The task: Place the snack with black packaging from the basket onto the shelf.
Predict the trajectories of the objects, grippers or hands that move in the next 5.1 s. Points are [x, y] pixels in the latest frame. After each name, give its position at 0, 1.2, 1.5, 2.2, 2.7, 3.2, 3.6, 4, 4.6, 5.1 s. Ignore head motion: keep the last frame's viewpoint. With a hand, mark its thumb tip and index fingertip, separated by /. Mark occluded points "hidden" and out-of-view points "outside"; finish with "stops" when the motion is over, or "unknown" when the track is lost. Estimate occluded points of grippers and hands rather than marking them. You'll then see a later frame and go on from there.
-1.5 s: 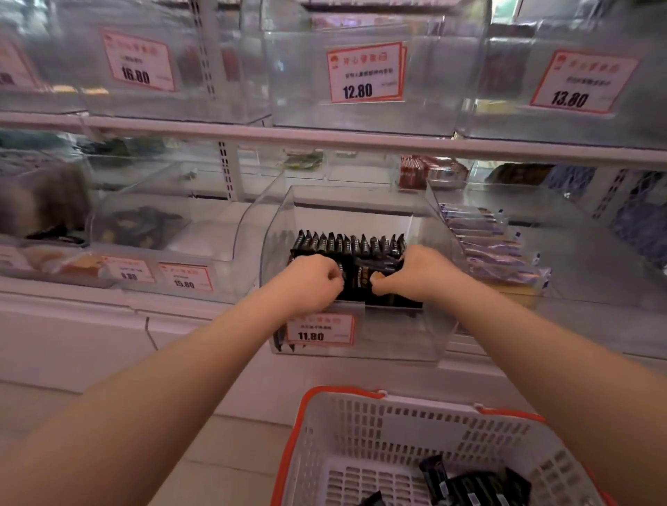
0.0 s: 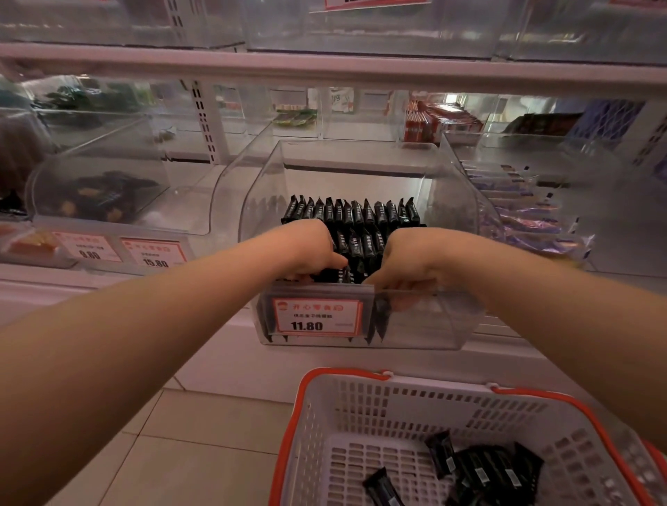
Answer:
black snack packet: [382, 488] [382, 488] [382, 488] [382, 488] [385, 492] outside outside outside [414, 499] [410, 501]
black snack packet: hidden hidden hidden outside outside outside outside outside [465, 505] [432, 504]
left hand: [348, 258]/[319, 270] [339, 254]/[345, 253] [453, 371]/[448, 372] outside outside/[403, 492] [408, 494]/[421, 503] [387, 505]/outside [381, 502]/outside [405, 477]/[418, 483] [423, 497]/[415, 489]
right hand: [359, 289]/[382, 290] [381, 256]/[386, 251] [502, 375]/[507, 387] outside outside outside outside outside/[427, 505] outside/[464, 499] outside

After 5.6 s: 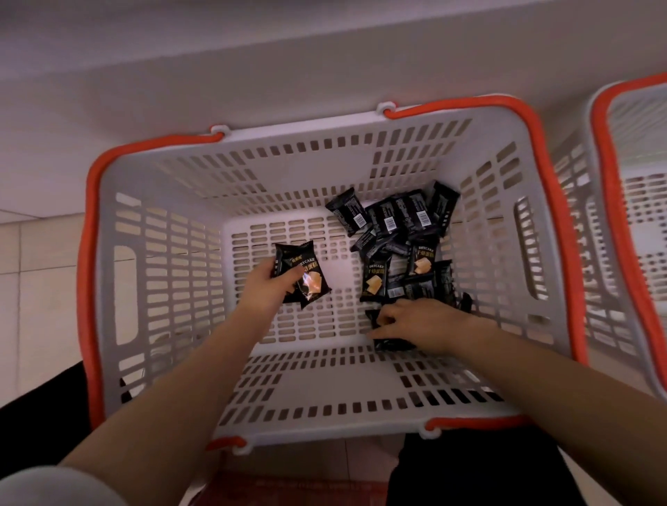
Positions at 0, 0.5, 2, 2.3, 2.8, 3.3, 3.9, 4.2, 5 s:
black snack packet: [290, 271] [296, 228] hidden hidden hidden hidden hidden hidden hidden
black snack packet: [307, 274] [324, 247] hidden hidden hidden hidden hidden hidden hidden
black snack packet: [384, 329] [409, 312] hidden hidden hidden hidden hidden hidden hidden
left hand: [300, 267]/[295, 258] [306, 232]/[291, 204] unknown
right hand: [405, 324]/[361, 327] [372, 255]/[386, 235] unknown

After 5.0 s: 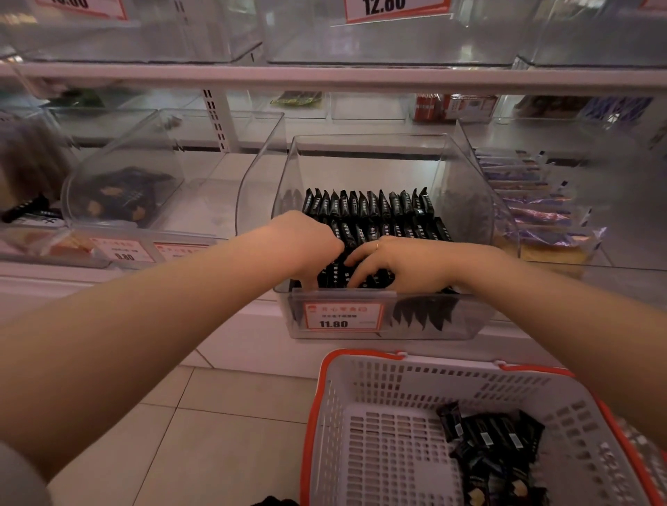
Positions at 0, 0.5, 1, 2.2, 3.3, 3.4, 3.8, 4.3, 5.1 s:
black snack packet: hidden hidden hidden [473, 491] [473, 491] [473, 491] [474, 479] [469, 487] [453, 470]
black snack packet: hidden hidden hidden hidden outside outside outside [552, 463] [490, 484]
left hand: [322, 280]/[335, 244] [312, 284]/[328, 251] [420, 303]/[406, 257] [460, 275]/[449, 252] outside outside [484, 488]/[460, 479] [483, 496]/[460, 484] [454, 464]/[450, 456]
right hand: [359, 302]/[340, 287] [368, 287]/[360, 263] [435, 315]/[422, 278] [471, 290]/[460, 274] outside/[519, 483] outside/[516, 481] outside/[516, 498] [560, 454]/[534, 438] [490, 472]/[480, 471]

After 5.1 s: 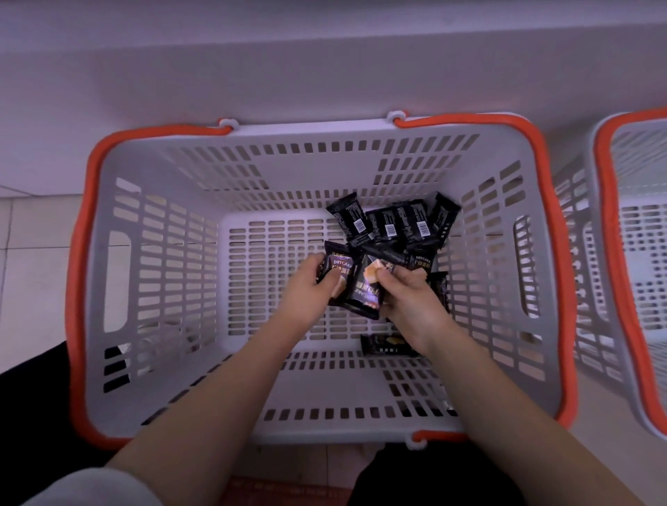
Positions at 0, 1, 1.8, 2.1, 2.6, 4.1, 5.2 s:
black snack packet: [338, 271] [322, 293] [156, 197] hidden hidden hidden hidden
black snack packet: [371, 282] [303, 274] [106, 149] hidden hidden hidden hidden
black snack packet: [388, 344] [379, 350] [243, 230] hidden hidden hidden hidden
left hand: [335, 266]/[335, 258] [310, 280]/[302, 266] [177, 146]/[155, 140] unknown
right hand: [374, 269]/[364, 270] [395, 348]/[386, 346] [228, 210]/[208, 230] unknown

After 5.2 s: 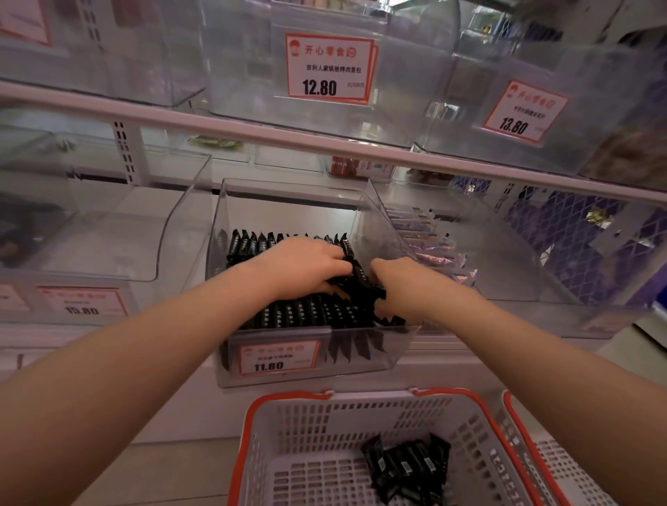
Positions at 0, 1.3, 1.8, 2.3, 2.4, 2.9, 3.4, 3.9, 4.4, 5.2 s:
black snack packet: [365, 292] [379, 320] hidden hidden hidden hidden hidden hidden hidden hidden
black snack packet: hidden hidden [321, 300] [329, 276] [322, 258] [302, 249] [239, 218] [237, 230] [259, 243] [259, 243]
left hand: [339, 285]/[351, 265] [353, 319]/[378, 314] [332, 320]/[316, 281] [315, 272]/[309, 271] [304, 250]/[306, 256] [257, 249]/[262, 223] [219, 230]/[224, 217] [219, 223]/[222, 209] [375, 320]/[374, 308] [377, 324]/[361, 295]
right hand: [375, 303]/[376, 282] [384, 323]/[374, 307] [373, 314]/[356, 295] [357, 294]/[352, 285] [340, 258]/[349, 255] [295, 261]/[284, 252] [227, 222]/[235, 216] [240, 248]/[240, 208] [405, 293]/[399, 299] [378, 327]/[383, 314]

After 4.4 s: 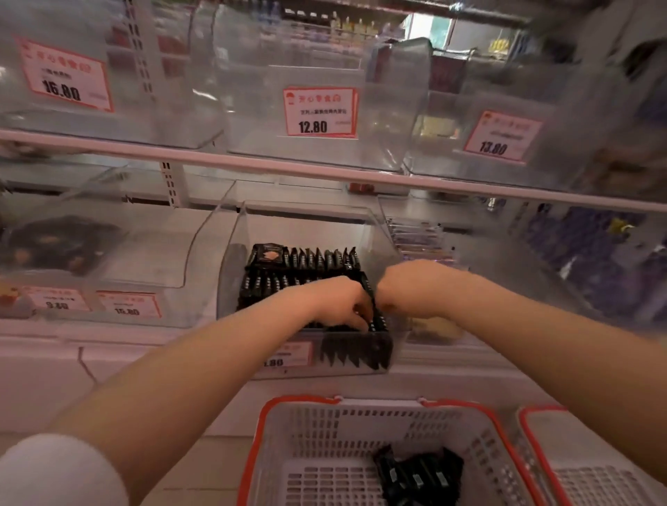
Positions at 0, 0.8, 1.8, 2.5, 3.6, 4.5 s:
clear plastic shelf bin: [307, 292] [307, 292] [307, 292] [307, 292] [316, 279] [298, 314]
left hand: [367, 325]/[368, 316] [372, 331]/[361, 303] [286, 261]/[269, 250] [250, 247]/[251, 234] [339, 361]/[342, 343] outside
right hand: [393, 302]/[390, 308] [371, 333]/[378, 322] [363, 318]/[359, 306] [341, 293]/[345, 290] [392, 354]/[392, 341] outside

